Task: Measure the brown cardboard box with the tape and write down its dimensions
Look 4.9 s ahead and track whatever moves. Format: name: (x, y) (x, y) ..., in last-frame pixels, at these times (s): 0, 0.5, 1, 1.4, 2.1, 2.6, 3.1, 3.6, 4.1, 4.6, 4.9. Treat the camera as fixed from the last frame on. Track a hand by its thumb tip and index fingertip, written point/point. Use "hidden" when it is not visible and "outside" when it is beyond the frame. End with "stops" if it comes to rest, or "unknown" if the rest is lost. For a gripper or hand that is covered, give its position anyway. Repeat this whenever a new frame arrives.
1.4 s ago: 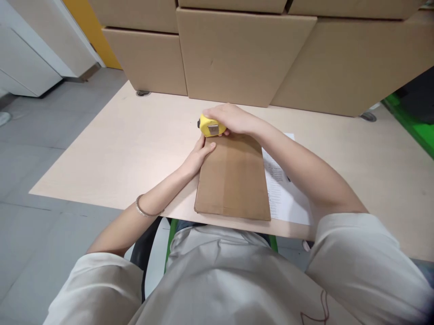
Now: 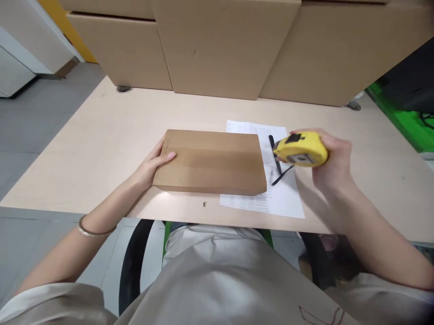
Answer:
small brown cardboard box: (212, 162) (213, 171) (214, 164) (214, 163) (213, 164) (209, 163) (207, 162) (206, 163) stops
yellow tape measure: (301, 150) (159, 131) (224, 135) (277, 137) (228, 131) (227, 147) (230, 152) stops
black pen: (275, 154) (275, 154) (275, 154) (275, 154) (275, 154) (274, 153) (274, 153) (323, 134) (315, 145) stops
left hand: (178, 152)/(178, 134) (177, 153)/(176, 137) (176, 153)/(166, 123) (177, 152)/(163, 123) (176, 152)/(157, 126) (176, 152)/(161, 128) (177, 150)/(176, 133) (176, 148)/(173, 134) stops
right hand: (301, 130)/(289, 142) (143, 111)/(162, 131) unknown

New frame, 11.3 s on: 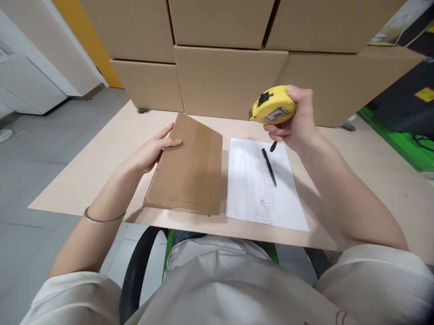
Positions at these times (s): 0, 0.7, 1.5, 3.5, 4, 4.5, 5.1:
small brown cardboard box: (188, 167) (220, 181) (221, 181) (218, 175) stops
yellow tape measure: (273, 107) (223, 130) (260, 143) hidden (183, 137) (243, 141) (277, 153)
left hand: (183, 138)/(184, 120) (205, 155)/(197, 145) (203, 150)/(189, 133) (178, 145)/(189, 151) (188, 164)/(169, 136) (184, 162)/(175, 141) (184, 160)/(176, 142)
right hand: (275, 86)/(268, 104) (218, 108)/(220, 135) (257, 127)/(257, 143) unknown

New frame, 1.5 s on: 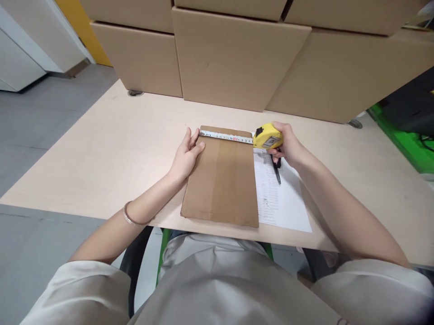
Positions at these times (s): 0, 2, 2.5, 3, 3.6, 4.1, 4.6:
small brown cardboard box: (222, 178) (220, 171) (220, 177) (222, 174) (220, 173) (220, 174) (215, 172)
yellow tape measure: (268, 137) hidden (182, 127) (250, 135) (286, 149) (246, 133) (230, 160)
left hand: (204, 143)/(188, 123) (176, 136)/(188, 144) (188, 159)/(166, 124) (183, 156)/(172, 131) (182, 154)/(174, 133) (184, 156)/(167, 129) (183, 153)/(176, 136)

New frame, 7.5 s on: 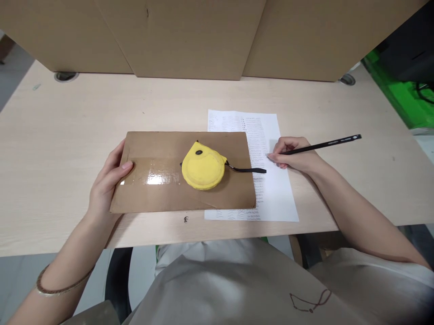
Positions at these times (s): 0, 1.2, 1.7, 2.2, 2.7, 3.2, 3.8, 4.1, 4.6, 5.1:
small brown cardboard box: (184, 172) (185, 171) (185, 171) (187, 170) (187, 170) (190, 169) (185, 169) (187, 175) (198, 165) (202, 166)
yellow tape measure: (203, 166) (203, 166) (203, 166) (203, 166) (205, 165) (216, 129) (233, 71) (238, 36) (157, 46) (236, 49)
black pen: (315, 146) (319, 146) (319, 145) (269, 142) (265, 154) stops
left hand: (135, 160)/(130, 139) (137, 160)/(131, 139) (136, 159)/(130, 139) (137, 159)/(131, 138) (132, 157)/(135, 139) (132, 154)/(131, 144) (206, 258)/(126, 213) (116, 176)/(109, 111) (174, 111)/(131, 52) (179, 112)/(133, 49)
right hand: (260, 159)/(279, 157) (260, 159)/(281, 157) (261, 159)/(281, 156) (267, 151)/(281, 166) (201, 173)/(224, 153) unknown

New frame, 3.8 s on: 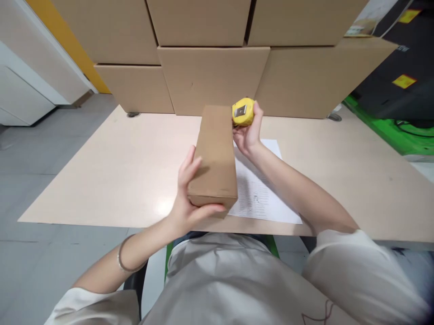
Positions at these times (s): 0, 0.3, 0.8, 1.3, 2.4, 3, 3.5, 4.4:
small brown cardboard box: (215, 159) (216, 163) (217, 170) (221, 170) (187, 168) (221, 175) (219, 181) (221, 180)
yellow tape measure: (243, 112) (245, 97) (207, 103) (244, 103) (248, 91) (260, 115) (191, 131) (253, 135)
left hand: (225, 218)/(196, 164) (184, 156)/(181, 129) (207, 132)/(186, 103) (209, 133)/(188, 102) (180, 134)/(180, 122) (205, 155)/(208, 146) (203, 147)/(188, 127) (197, 149)/(188, 134)
right hand: (236, 97)/(228, 117) (245, 76)/(240, 103) (189, 78)/(206, 110) (238, 87)/(238, 109) (254, 66)/(242, 92) (261, 98)/(254, 113) (178, 115)/(193, 131) (253, 122)/(253, 139)

